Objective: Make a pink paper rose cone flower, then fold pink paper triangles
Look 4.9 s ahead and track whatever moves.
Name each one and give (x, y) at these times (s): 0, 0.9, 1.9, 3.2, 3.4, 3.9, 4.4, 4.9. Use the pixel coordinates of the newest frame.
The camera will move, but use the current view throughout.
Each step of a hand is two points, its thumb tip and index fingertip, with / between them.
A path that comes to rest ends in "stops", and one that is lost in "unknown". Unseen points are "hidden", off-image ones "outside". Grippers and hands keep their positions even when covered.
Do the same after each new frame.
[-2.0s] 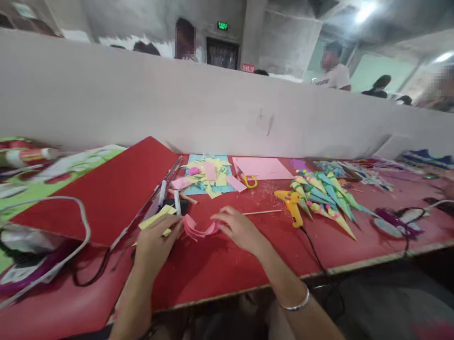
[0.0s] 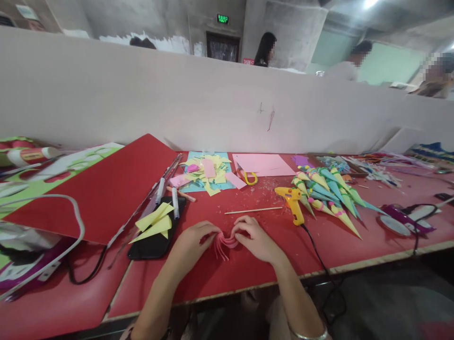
pink paper rose petals: (224, 243) (226, 241) (223, 242) (222, 244) (222, 243) (224, 241) (225, 236) (227, 231)
left hand: (214, 235)/(221, 237) (216, 244)/(216, 246) (214, 239)/(216, 242) (214, 242)/(217, 245) (214, 240)/(218, 244) (214, 239)/(217, 246) (215, 236)/(219, 240) (220, 240)/(220, 243)
right hand: (237, 235)/(231, 240) (234, 246)/(231, 247) (232, 242)/(229, 243) (226, 247)/(224, 250) (228, 245)/(225, 248) (230, 242)/(228, 252) (233, 240)/(228, 245) (238, 239)/(232, 239)

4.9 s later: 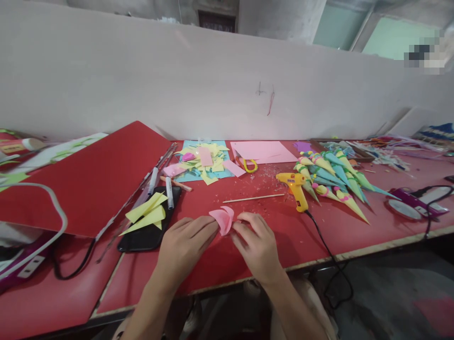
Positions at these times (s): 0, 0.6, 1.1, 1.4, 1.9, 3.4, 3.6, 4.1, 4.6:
pink paper rose petals: (223, 220) (223, 221) (224, 220) (226, 233) (228, 240) stops
left hand: (215, 229)/(216, 232) (216, 230)/(218, 232) (217, 228)/(217, 233) (217, 230)/(219, 234) (220, 232)/(220, 241) (221, 232)/(225, 238) (220, 231)/(226, 233) (221, 231)/(227, 237) (219, 232)/(225, 237)
right hand: (235, 228)/(229, 228) (236, 226)/(228, 231) (234, 227)/(228, 233) (231, 231)/(227, 236) (232, 230)/(231, 241) stops

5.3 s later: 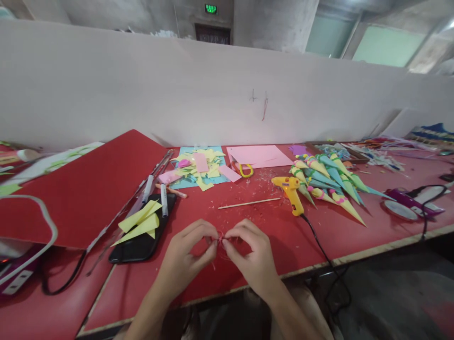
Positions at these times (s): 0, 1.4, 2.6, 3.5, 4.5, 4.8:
left hand: (212, 238)/(219, 244) (212, 245)/(219, 255) (213, 233)/(219, 235) (228, 255)/(226, 210) (237, 250)/(226, 208) (231, 241)/(225, 207)
right hand: (226, 240)/(222, 243) (225, 243)/(221, 250) (226, 248)/(218, 226) (225, 258)/(214, 225) (221, 258)/(220, 219) (222, 260)/(224, 218)

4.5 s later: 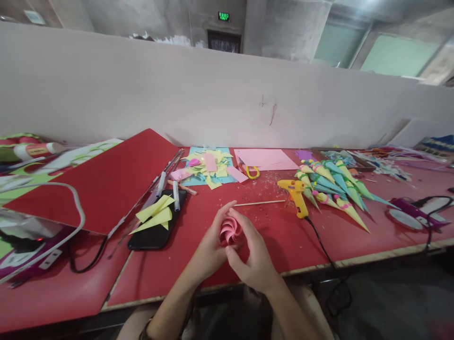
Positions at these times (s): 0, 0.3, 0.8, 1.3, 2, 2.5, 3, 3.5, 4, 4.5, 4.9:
pink paper rose petals: (230, 231) (227, 229) (227, 223) (231, 220) (229, 222) (229, 225) (231, 233) (231, 232) (232, 229) stops
left hand: (244, 243)/(235, 205) (239, 235)/(234, 204) (238, 232)/(229, 203) (238, 239)/(232, 205) (234, 237)/(228, 204) (235, 241)/(225, 199) (236, 245)/(234, 205) (234, 246)/(235, 210) (232, 242)/(237, 213) stops
right hand: (229, 250)/(230, 214) (231, 252)/(234, 212) (235, 237)/(237, 216) (234, 235)/(239, 208) (233, 237)/(244, 203) (232, 240)/(239, 207) (230, 245)/(227, 218) (232, 241)/(232, 216) (230, 237)/(235, 216) (231, 236)/(234, 215) (231, 236)/(235, 210)

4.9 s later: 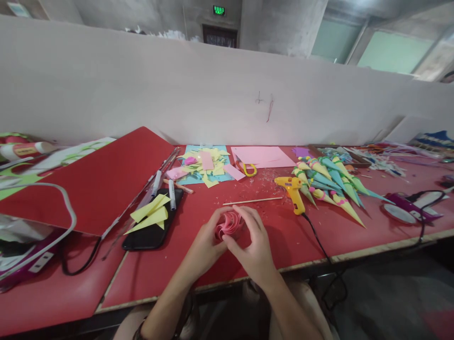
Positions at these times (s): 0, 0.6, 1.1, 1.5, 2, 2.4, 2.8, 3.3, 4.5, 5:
pink paper rose petals: (229, 225) (224, 221) (222, 223) (225, 228) (226, 230) (226, 234) (222, 230) (223, 231) (218, 239) (224, 237)
left hand: (232, 238)/(234, 212) (230, 229)/(227, 213) (229, 228)/(224, 212) (222, 231)/(224, 220) (231, 233)/(232, 214) (235, 236)/(234, 209) (233, 229)/(233, 217) (226, 234)/(232, 220) (229, 232)/(219, 217) (231, 236)/(226, 209)
right hand: (228, 234)/(232, 208) (232, 228)/(236, 206) (223, 237)/(227, 209) (224, 234)/(221, 217) (223, 239)/(220, 218) (221, 243)/(220, 221) (225, 240)/(233, 211) (219, 243)/(226, 221) (216, 261)/(218, 228) (218, 249)/(219, 227)

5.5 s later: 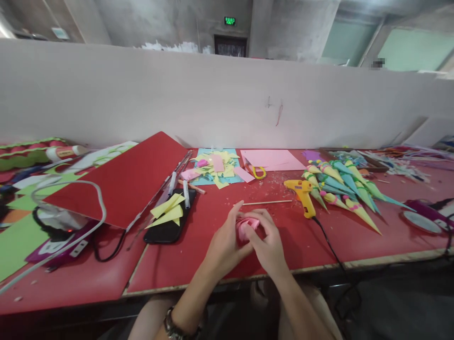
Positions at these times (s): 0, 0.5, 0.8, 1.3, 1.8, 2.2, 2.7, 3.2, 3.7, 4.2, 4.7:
pink paper rose petals: (246, 230) (240, 226) (238, 228) (236, 227) (236, 227) (237, 227) (238, 228) (237, 226) stops
left hand: (252, 240)/(241, 204) (244, 235)/(239, 203) (240, 234)/(241, 206) (241, 235)/(243, 209) (236, 235)/(241, 212) (236, 233)/(242, 211) (244, 236)/(244, 213) (241, 232)/(246, 216) (242, 231)/(245, 217) (241, 228)/(242, 215) (241, 228)/(241, 213)
right hand: (244, 226)/(240, 218) (238, 233)/(236, 214) (236, 237)/(234, 216) (243, 230)/(238, 225) (241, 232)/(235, 229) (242, 231)/(237, 232) (246, 230)/(239, 231) (245, 232)/(239, 221) (247, 229)/(246, 217) (252, 222)/(249, 226) (256, 225)/(253, 226)

